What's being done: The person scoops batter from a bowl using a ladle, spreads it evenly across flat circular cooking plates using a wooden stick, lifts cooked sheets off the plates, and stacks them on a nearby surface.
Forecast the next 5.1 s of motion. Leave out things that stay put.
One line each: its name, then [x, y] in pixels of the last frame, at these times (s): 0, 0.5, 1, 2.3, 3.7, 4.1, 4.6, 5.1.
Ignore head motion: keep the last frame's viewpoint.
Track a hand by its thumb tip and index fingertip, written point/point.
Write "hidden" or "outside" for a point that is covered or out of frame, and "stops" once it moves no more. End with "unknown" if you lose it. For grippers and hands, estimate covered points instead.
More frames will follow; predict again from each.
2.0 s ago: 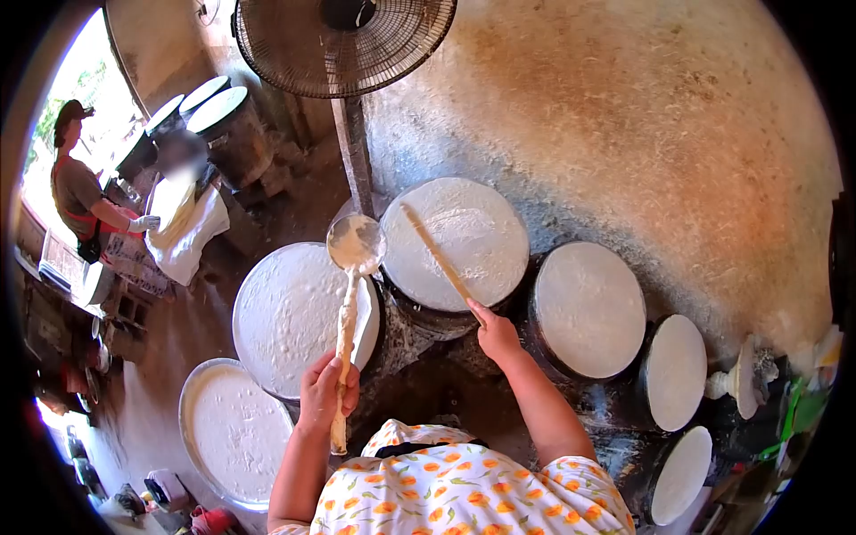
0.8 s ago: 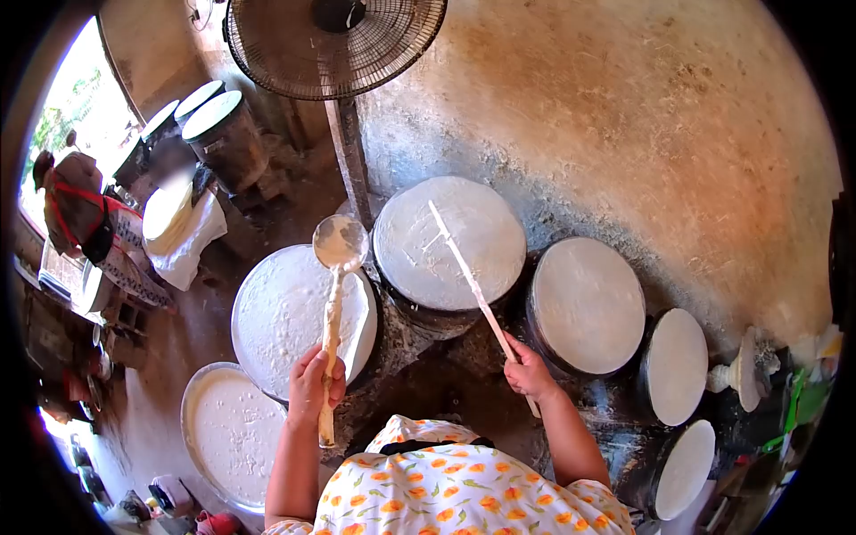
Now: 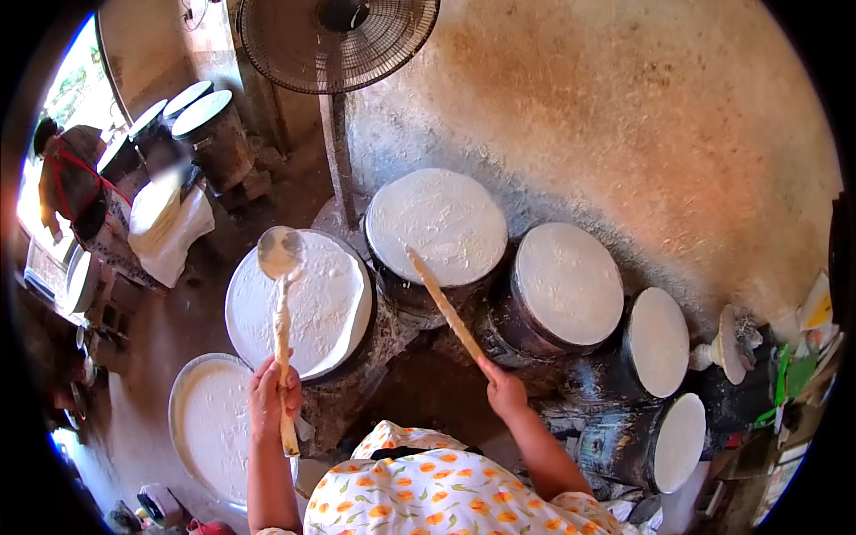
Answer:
metal ladle with wooden handle: [282, 321] [219, 415] [263, 448] hidden [278, 471] [278, 471] [224, 439] [175, 469]
flat wooden spreading stick: [451, 316] [458, 296] [437, 377] [586, 515] [596, 515] [503, 421] [367, 359] [304, 384]
thin round white cooked sheet: [297, 304] [297, 304] [297, 304] [558, 460] outside hidden hidden hidden
left hand: [275, 363]/[291, 355] [228, 440]/[237, 438] [279, 435]/[258, 427] [530, 502]/[540, 500] [479, 502]/[478, 501] [324, 494]/[331, 497] [233, 433]/[234, 437] [205, 488]/[206, 473]
right hand: [494, 384]/[483, 360] [496, 352]/[484, 326] [485, 422]/[466, 402] outside outside [513, 492]/[517, 472] [414, 434]/[404, 409] [398, 412]/[367, 406]

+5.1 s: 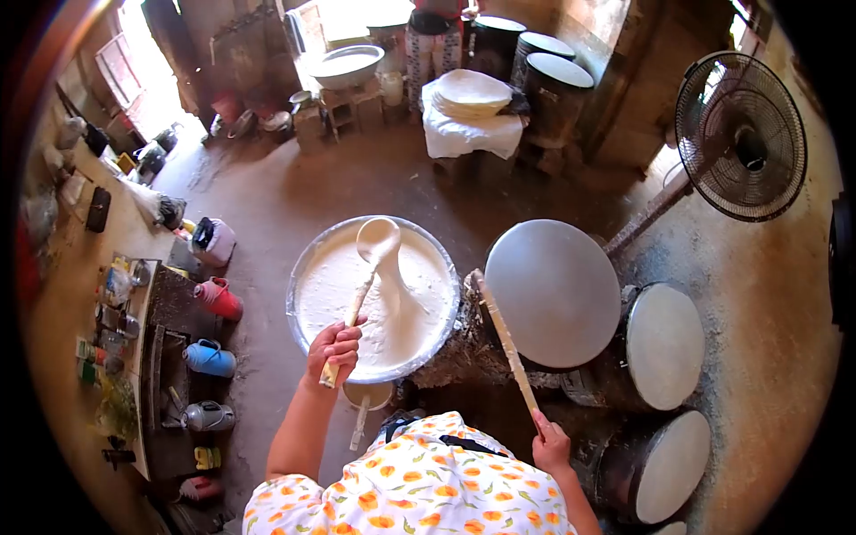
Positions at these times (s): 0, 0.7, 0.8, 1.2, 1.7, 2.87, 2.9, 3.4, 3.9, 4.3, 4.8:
metal ladle with wooden handle: [360, 294] [327, 318] [344, 319] [572, 291] [607, 313] [602, 196] [597, 201] [540, 241] [521, 233] [510, 232] [505, 203]
flat wooden spreading stick: [510, 350] [495, 324] [490, 324] [565, 305] [605, 366] [603, 318] [602, 312] [594, 300] [584, 313] [546, 290] [538, 288]
left hand: [341, 323]/[363, 319] [320, 335]/[330, 335] [336, 340]/[346, 339] [519, 335]/[519, 338] [563, 339]/[562, 332] [540, 238]/[551, 243] [536, 243]/[546, 248] [495, 286]/[497, 297] [481, 283]/[481, 294] [472, 281]/[475, 290] [455, 259]/[471, 258]
right hand: [541, 436]/[535, 412] [533, 407]/[528, 385] [532, 407]/[525, 384] [575, 402]/[582, 378] [582, 445]/[596, 419] [581, 393]/[593, 366] [582, 385]/[594, 358] [572, 366]/[583, 342] [562, 367]/[575, 345] [549, 368]/[552, 340] [545, 359]/[545, 333]

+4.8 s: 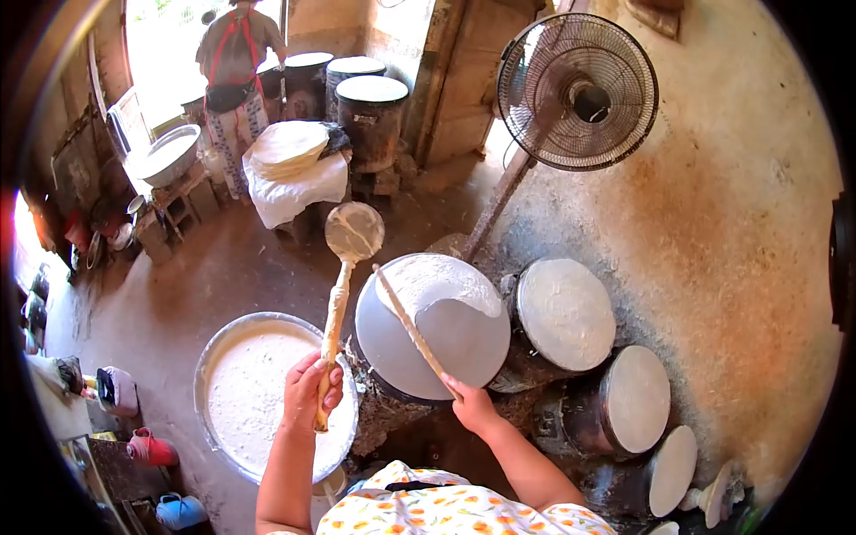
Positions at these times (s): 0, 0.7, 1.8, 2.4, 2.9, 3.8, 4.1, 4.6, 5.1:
metal ladle with wooden handle: [338, 301] [339, 326] [354, 376] [360, 382] [326, 399] [364, 387] [376, 378] [371, 384] [374, 387]
flat wooden spreading stick: [416, 334] [443, 313] [460, 372] [454, 399] [445, 409] [473, 413] [496, 374] [492, 318] [497, 336]
left hand: [321, 362]/[336, 351] [334, 384]/[344, 374] [363, 430]/[369, 419] [357, 441]/[365, 429] [316, 451]/[327, 448] [350, 441]/[358, 451] [362, 436]/[371, 427] [366, 444]/[372, 432] [369, 448]/[375, 434]
right hand: [457, 393]/[443, 372] [487, 370]/[474, 346] [541, 387]/[514, 380] [517, 442]/[503, 426] [475, 471]/[462, 457] [508, 475]/[496, 463] [515, 427]/[508, 412] [520, 374]/[513, 356] [523, 400]/[519, 376]

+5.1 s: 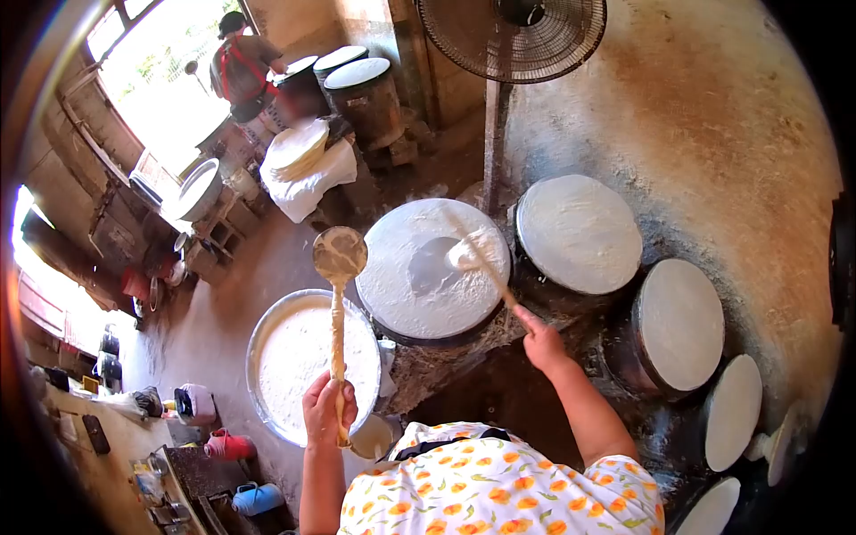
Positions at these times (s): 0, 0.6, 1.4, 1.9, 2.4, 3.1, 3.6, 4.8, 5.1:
metal ladle with wooden handle: [337, 324] [354, 322] [338, 330] [334, 338] [348, 321] [347, 350] [284, 351] [350, 397] [350, 397]
flat wooden spreading stick: [486, 265] [477, 271] [456, 316] [479, 271] [446, 271] [422, 329] [409, 298] [554, 392] [682, 448]
left hand: [335, 380]/[345, 369] [346, 375]/[356, 376] [333, 381]/[343, 389] [331, 385]/[343, 388] [348, 359]/[354, 368] [342, 377]/[354, 377] [276, 415]/[298, 400] [394, 406]/[407, 410] [490, 418]/[496, 421]
right hand: [528, 332]/[516, 306] [520, 331]/[506, 308] [517, 378]/[496, 359] [512, 328]/[499, 303] [491, 326]/[479, 305] [467, 387]/[450, 359] [477, 370]/[461, 346] [547, 473]/[555, 449] [631, 508]/[656, 493]

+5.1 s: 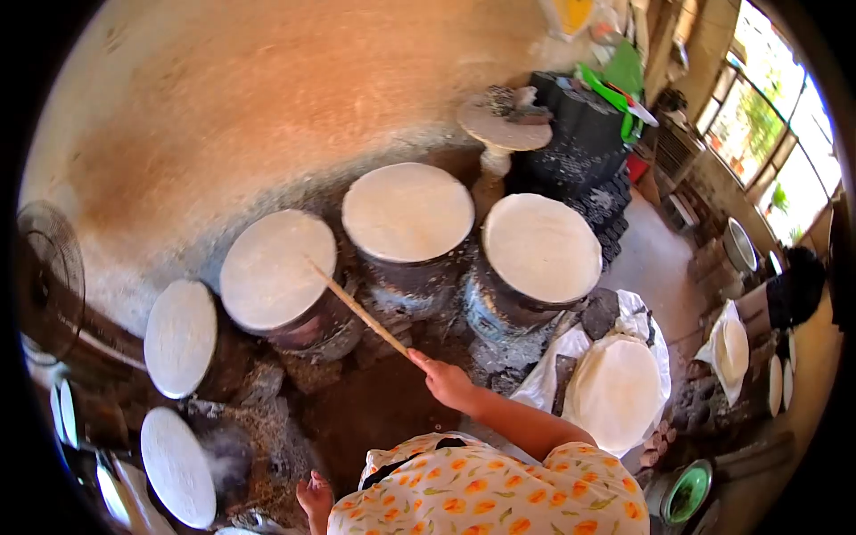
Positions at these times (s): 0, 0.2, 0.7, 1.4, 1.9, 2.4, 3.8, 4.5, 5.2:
flat wooden spreading stick: [364, 314] [455, 275] [548, 301] [526, 308] [574, 342] [614, 399] [492, 308] [260, 412] [235, 439]
thin round white cooked sheet: [542, 247] [542, 247] [542, 247] [542, 247] [543, 251] [638, 229] [617, 390] stops
left hand: [302, 479]/[308, 474] [315, 426]/[318, 425] [385, 303]/[392, 305] [464, 228]/[468, 231] [497, 218]/[490, 212] [633, 206]/[634, 207] [387, 442]/[377, 429] outside outside
right hand: [427, 377]/[412, 350] [487, 343]/[483, 314] [550, 369]/[550, 344] [530, 392]/[533, 360] [550, 422]/[560, 395] [566, 459]/[587, 443] [534, 379]/[523, 355] [341, 438]/[312, 426] [309, 458]/[283, 451]

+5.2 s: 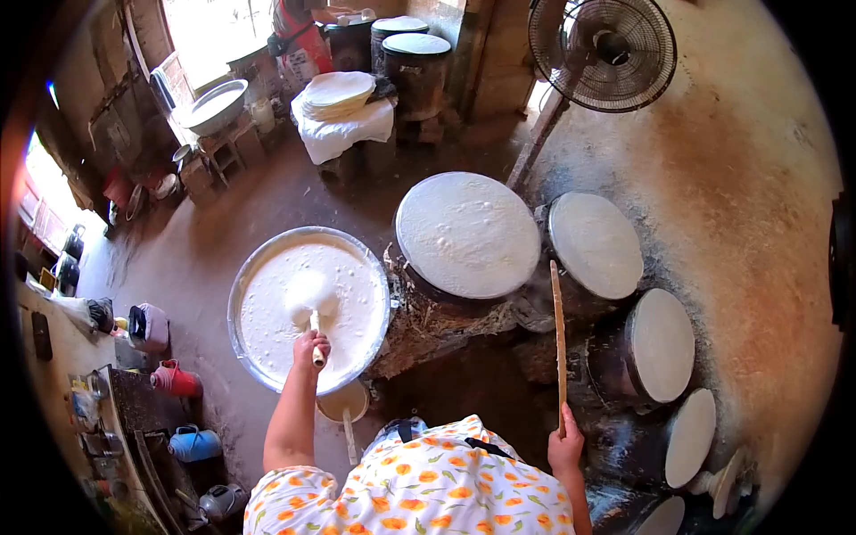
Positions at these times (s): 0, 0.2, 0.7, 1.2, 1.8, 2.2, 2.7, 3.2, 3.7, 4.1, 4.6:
metal ladle with wooden handle: [314, 322] [303, 322] [203, 332] [276, 376] [400, 285] [744, 380] hidden outside hidden hidden hidden
flat wooden spreading stick: [560, 348] [556, 344] [533, 332] [529, 334] [552, 341] [656, 398] [677, 529] outside outside outside outside
left hand: [315, 330]/[314, 333] [296, 336]/[307, 336] [205, 383]/[220, 363] [274, 391]/[287, 387] [359, 327]/[365, 327] [650, 374]/[645, 381] [705, 511]/[703, 512] outside [692, 532]/outside [700, 529]/[697, 532] [711, 511]/[704, 519]
right hand: [562, 432]/[565, 406] [563, 426]/[565, 401] [550, 413]/[551, 387] [552, 411]/[549, 386] [556, 429]/[562, 404] [612, 481]/[634, 463] outside outside outside outside outside

